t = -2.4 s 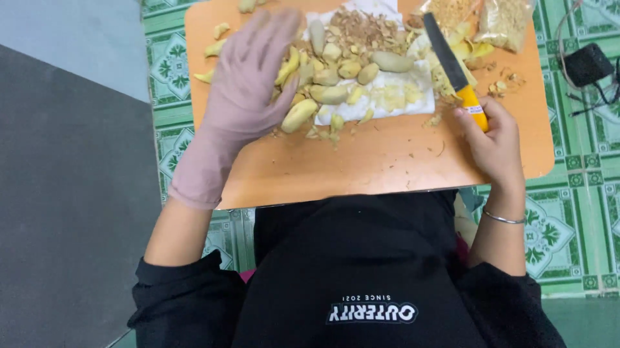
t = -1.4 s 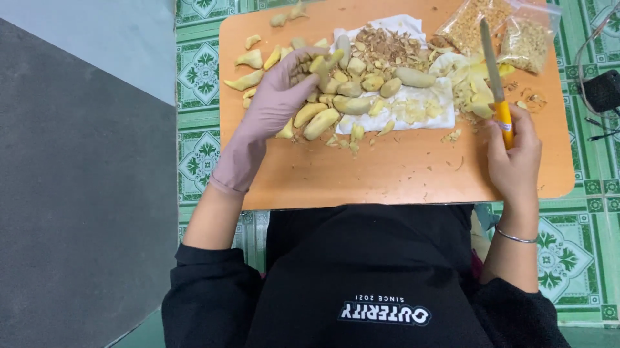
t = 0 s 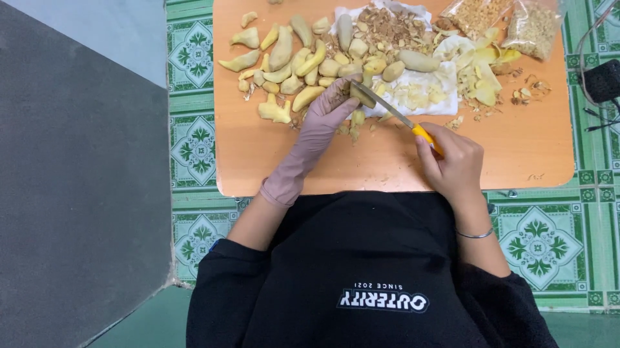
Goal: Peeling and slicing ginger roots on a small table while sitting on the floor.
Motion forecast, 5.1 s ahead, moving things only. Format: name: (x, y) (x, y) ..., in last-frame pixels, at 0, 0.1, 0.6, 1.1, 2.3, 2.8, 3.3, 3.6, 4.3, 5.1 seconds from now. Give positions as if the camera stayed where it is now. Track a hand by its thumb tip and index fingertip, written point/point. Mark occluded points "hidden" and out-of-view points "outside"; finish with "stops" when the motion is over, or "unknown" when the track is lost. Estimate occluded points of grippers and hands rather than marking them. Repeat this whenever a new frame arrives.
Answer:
knife with yellow handle: (404, 120) (405, 120) (427, 112) (414, 114) (468, 97) (519, 61) outside outside (437, 138) (546, 112)
knobby branched ginger piece: (359, 94) (360, 94) (352, 81) hidden (282, 49) stops
left hand: (358, 100)/(359, 78) (358, 101)/(359, 78) (354, 88)/(355, 63) (296, 56)/(307, 31) (498, 274)/(491, 246) (530, 203)/outside (441, 206)/(443, 172) (353, 175)/(360, 136) (310, 143)/(310, 105) (314, 131)/(310, 100)
right hand: (420, 137)/(420, 128) (420, 136)/(420, 128) (441, 134)/(433, 126) (434, 133)/(429, 125) (472, 114)/(472, 107) (519, 109)/(506, 105) outside outside (470, 164)/(460, 156) (559, 156)/(566, 135)

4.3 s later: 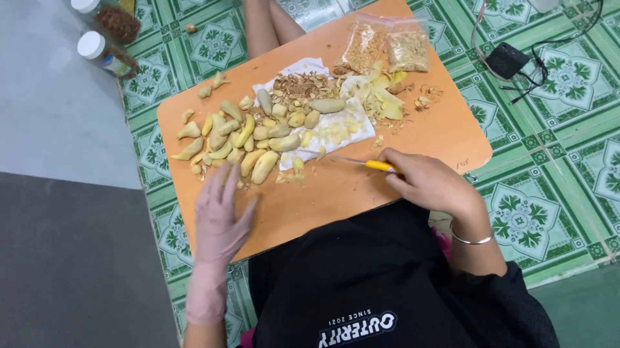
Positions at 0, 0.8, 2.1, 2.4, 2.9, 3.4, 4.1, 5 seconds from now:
knife with yellow handle: (360, 162) (436, 117) outside outside (410, 160) (592, 63) (597, 23) outside
large plump yellow ginger piece: (264, 166) (261, 170) (225, 181) (222, 183) (229, 183) (233, 184) (255, 179) (263, 178)
left hand: (258, 198)/(247, 167) (265, 185)/(250, 162) (237, 190)/(208, 178) (238, 191)/(205, 179) (243, 190)/(212, 177) (244, 192)/(220, 177) (259, 191)/(242, 169) (266, 193)/(251, 166)
right hand: (393, 176)/(386, 171) (460, 148)/(458, 130) (589, 129)/(608, 88) (587, 132)/(603, 87) (439, 179)/(424, 162) (556, 115)/(552, 88) (562, 84)/(547, 40) outside

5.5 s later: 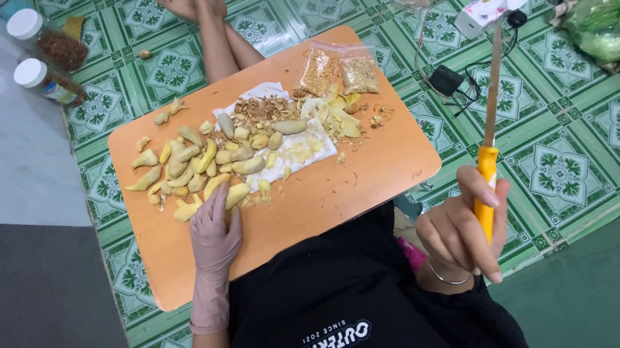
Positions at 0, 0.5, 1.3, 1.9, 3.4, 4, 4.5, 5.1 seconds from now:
knife with yellow handle: (489, 137) (518, 156) (502, 140) (481, 130) (331, 161) (296, 145) stops
large plump yellow ginger piece: (234, 195) (233, 194) (233, 198) (233, 200) (234, 200) (176, 202) (177, 184) hidden
left hand: (234, 213)/(224, 183) (231, 211)/(221, 184) (238, 210)/(221, 186) (241, 210)/(223, 184) (242, 206)/(226, 183) (197, 202)/(163, 192) (183, 193)/(167, 164) (179, 186)/(179, 186)
right hand: (508, 179)/(494, 202) (515, 198)/(487, 213) (510, 180)/(490, 198) (493, 164)/(483, 180) (343, 196)/(339, 190) (315, 171)/(307, 169) stops

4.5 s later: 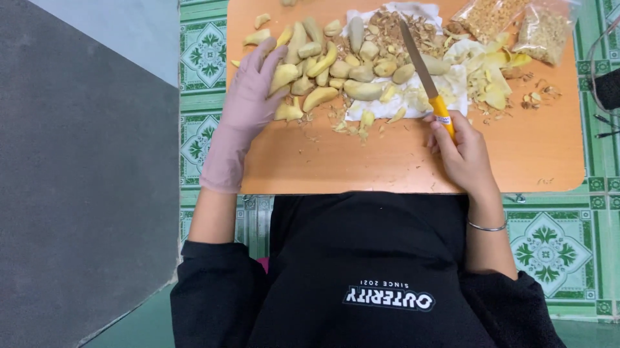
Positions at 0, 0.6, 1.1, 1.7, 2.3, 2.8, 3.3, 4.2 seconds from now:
knife with yellow handle: (429, 85) (424, 82) (426, 84) (470, 97) (493, 84) (438, 117) stops
small oval ginger piece: hidden hidden hidden (323, 98) (410, 89) (400, 88) (404, 92) (401, 94)
left hand: (282, 91)/(281, 50) (278, 82)/(277, 82) (274, 78)/(282, 78) (320, 115)/(323, 91) (405, 104)/(413, 68) (397, 107)/(403, 68) (400, 114)/(409, 79) (401, 112)/(407, 76)
right hand: (435, 125)/(428, 119) (432, 125)/(425, 119) (438, 124)/(431, 116) (465, 124)/(464, 103) (506, 117)/(508, 100) (451, 129)/(460, 125) (455, 128)/(464, 124) (454, 127)/(466, 122)

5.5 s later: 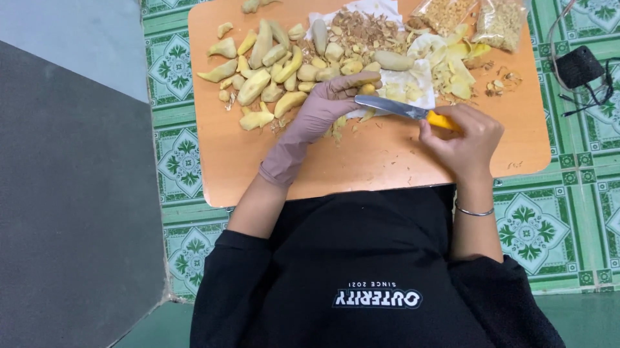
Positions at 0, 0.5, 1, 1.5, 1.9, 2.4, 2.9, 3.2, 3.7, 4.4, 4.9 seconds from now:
knife with yellow handle: (411, 111) (410, 108) (420, 101) (412, 108) (418, 107) (410, 108) (410, 113) (448, 88) (411, 113) stops
small oval ginger piece: (367, 91) (364, 86) (373, 97) (373, 88) (373, 84) (371, 100) (373, 94) (379, 102) (374, 95) (385, 113) (377, 112)
left hand: (366, 105)/(371, 75) (367, 100)/(367, 73) (379, 110)/(379, 82) (370, 103)/(372, 75) (369, 102)/(373, 67) (366, 110)/(373, 87) (367, 110)/(376, 83) (373, 114)/(384, 85) (369, 110)/(378, 82) (386, 123)/(391, 97) (377, 114)/(384, 90)
right hand: (423, 121)/(435, 114) (421, 117)/(436, 111) (429, 114)/(440, 109) (425, 116)/(438, 110) (434, 114)/(445, 106) (425, 116)/(439, 112) (420, 122)/(436, 116) (447, 105)/(458, 102) (421, 121)/(438, 116) (417, 118)/(432, 113) (419, 122)/(433, 115)

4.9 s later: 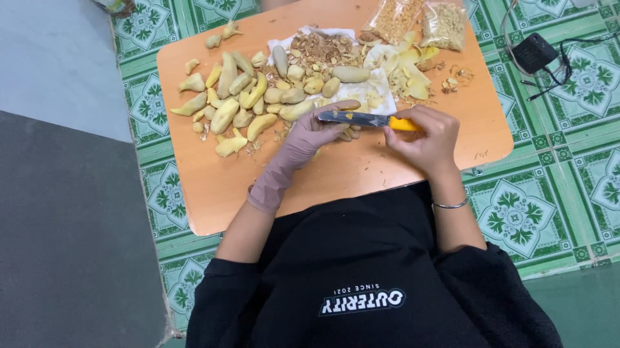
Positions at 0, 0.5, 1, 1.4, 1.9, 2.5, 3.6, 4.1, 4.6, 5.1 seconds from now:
small oval ginger piece: (344, 126) (343, 123) (339, 126) (323, 106) (321, 99) (325, 102) (332, 107) (330, 108) (342, 114) (341, 122)
left hand: (344, 127)/(348, 105) (342, 130)/(347, 105) (338, 131)/(343, 109) (318, 115)/(319, 96) (313, 110)/(315, 77) (319, 115)/(325, 86) (325, 115)/(339, 90) (336, 126)/(339, 93) (344, 129)/(348, 100) (349, 134)/(348, 106)
right hand: (384, 130)/(397, 122) (388, 129)/(399, 120) (386, 127)/(398, 120) (395, 121)/(405, 116) (391, 125)/(401, 120) (391, 127)/(400, 118) (389, 128)/(399, 121) (388, 129)/(398, 121) (380, 130)/(393, 122) (385, 128)/(397, 121)

